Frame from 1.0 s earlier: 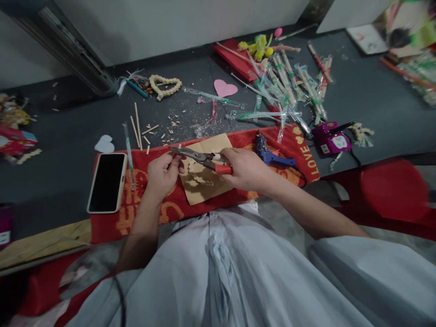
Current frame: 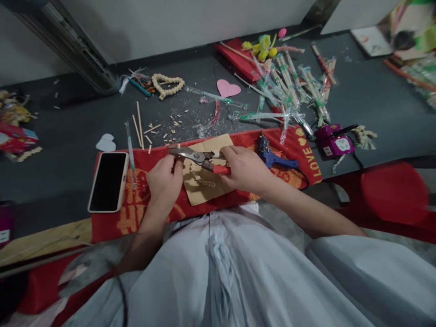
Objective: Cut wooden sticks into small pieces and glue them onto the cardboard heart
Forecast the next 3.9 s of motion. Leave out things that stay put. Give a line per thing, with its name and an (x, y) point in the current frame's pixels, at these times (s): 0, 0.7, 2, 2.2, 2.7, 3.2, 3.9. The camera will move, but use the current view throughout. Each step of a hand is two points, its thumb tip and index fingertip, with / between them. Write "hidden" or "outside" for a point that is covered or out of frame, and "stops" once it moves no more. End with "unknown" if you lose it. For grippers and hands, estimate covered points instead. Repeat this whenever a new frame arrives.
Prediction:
red-handled shears: (204, 161) (215, 145) (180, 154) (177, 155) (191, 154) (204, 161) (191, 173)
short wooden stick: (178, 149) (178, 157) hidden hidden hidden (172, 156) (168, 149)
left hand: (179, 159)/(180, 165) (178, 159)/(182, 160) (183, 170)/(193, 172) (182, 173)/(191, 174) (194, 172)/(201, 175) (168, 153)/(176, 160) (169, 162)/(178, 157)
right hand: (221, 172)/(221, 160) (226, 158)/(230, 154) (190, 177)/(194, 166) (192, 174)/(191, 169) (202, 168)/(201, 162) (209, 177)/(212, 172) (203, 188)/(203, 181)

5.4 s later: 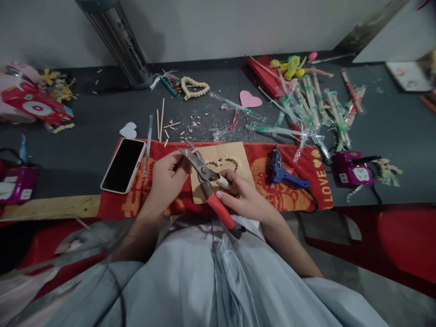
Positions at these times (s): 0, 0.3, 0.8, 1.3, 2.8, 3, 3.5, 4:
red-handled shears: (204, 174) (206, 173) (205, 173) hidden (210, 175) (211, 176) (214, 178) (217, 178)
short wooden stick: (189, 152) (189, 151) (188, 151) (191, 153) (188, 156) (189, 156) (194, 161) (194, 164)
left hand: (188, 159)/(193, 160) (192, 158)/(195, 161) (190, 159)/(189, 168) (193, 158)/(191, 169) (190, 162)/(193, 160) (190, 162)/(193, 162) (193, 168)/(197, 169) (193, 173)/(194, 182)
right hand: (213, 194)/(214, 183) (216, 185)/(217, 188) (212, 203)/(215, 187) unknown

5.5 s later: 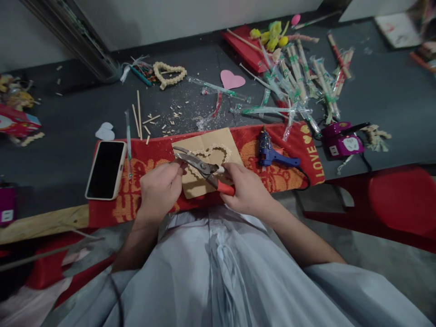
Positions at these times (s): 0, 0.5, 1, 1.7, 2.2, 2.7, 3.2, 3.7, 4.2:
red-handled shears: (206, 171) (206, 171) (206, 171) (220, 155) (215, 152) (216, 146) (281, 121) (327, 88) (314, 103)
short wooden stick: (181, 160) (179, 160) (179, 162) (184, 158) (198, 156) (208, 156) (204, 61) (200, 23) hidden
left hand: (180, 168)/(183, 173) (177, 168)/(181, 174) (179, 169)/(180, 181) (182, 163)/(185, 165) (202, 160)/(206, 168) (215, 161)/(212, 175) (209, 72)/(204, 79) (201, 30)/(200, 30) (205, 31)/(202, 34)
right hand: (223, 190)/(219, 173) (223, 192)/(217, 170) (223, 190)/(218, 172) (233, 177)/(233, 174) (225, 175)/(225, 169) (228, 159)/(220, 165) (283, 142)/(267, 148) (333, 105)/(304, 119) (316, 119)/(291, 127)

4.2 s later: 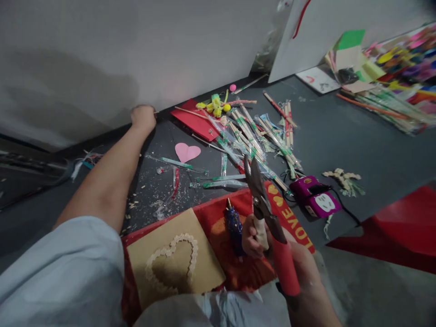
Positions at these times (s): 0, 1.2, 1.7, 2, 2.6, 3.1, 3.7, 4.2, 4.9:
red-handled shears: (263, 207) (208, 280) (185, 294) (173, 310) outside outside outside outside outside
short wooden stick: hidden (125, 206) (109, 275) (106, 284) (98, 311) (109, 302) (111, 296) (108, 299) (103, 319)
left hand: (157, 117)/(156, 118) (138, 214)/(135, 214) (123, 280)/(131, 274) unknown
right hand: (269, 240)/(248, 237) (217, 321)/(208, 305) outside/(194, 324) unknown

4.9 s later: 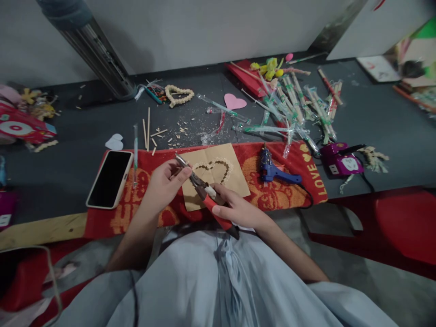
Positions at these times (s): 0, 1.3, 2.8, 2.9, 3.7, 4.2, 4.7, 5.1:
red-handled shears: (198, 183) (204, 183) (207, 186) (209, 187) (209, 189) stops
short wooden stick: (181, 161) (182, 165) (184, 168) (185, 169) (186, 174) stops
left hand: (195, 166)/(190, 166) (182, 175)/(185, 181) (185, 174)/(189, 170) (185, 174)/(190, 170) (186, 179)/(190, 185) (187, 181)/(192, 187) (187, 181)/(191, 185) (187, 183)/(189, 192)
right hand: (207, 208)/(207, 199) (217, 215)/(213, 199) (220, 214)/(214, 199) (221, 215)/(214, 199) (223, 215)/(218, 198) (224, 216)/(219, 202) (224, 213)/(220, 202) (225, 216)/(219, 193)

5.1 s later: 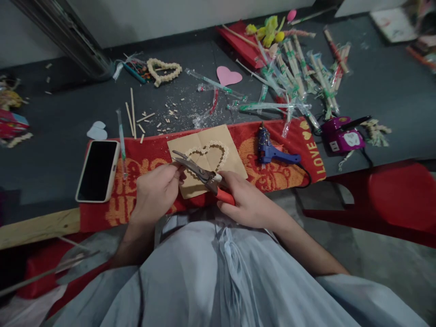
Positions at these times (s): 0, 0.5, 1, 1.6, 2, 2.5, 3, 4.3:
right hand: (221, 202)/(214, 179) (222, 201)/(217, 181) (223, 200)/(220, 184) (224, 203)/(217, 179) (224, 202)/(220, 187) (225, 204)/(218, 184) (225, 205)/(220, 187) (226, 201)/(221, 183)

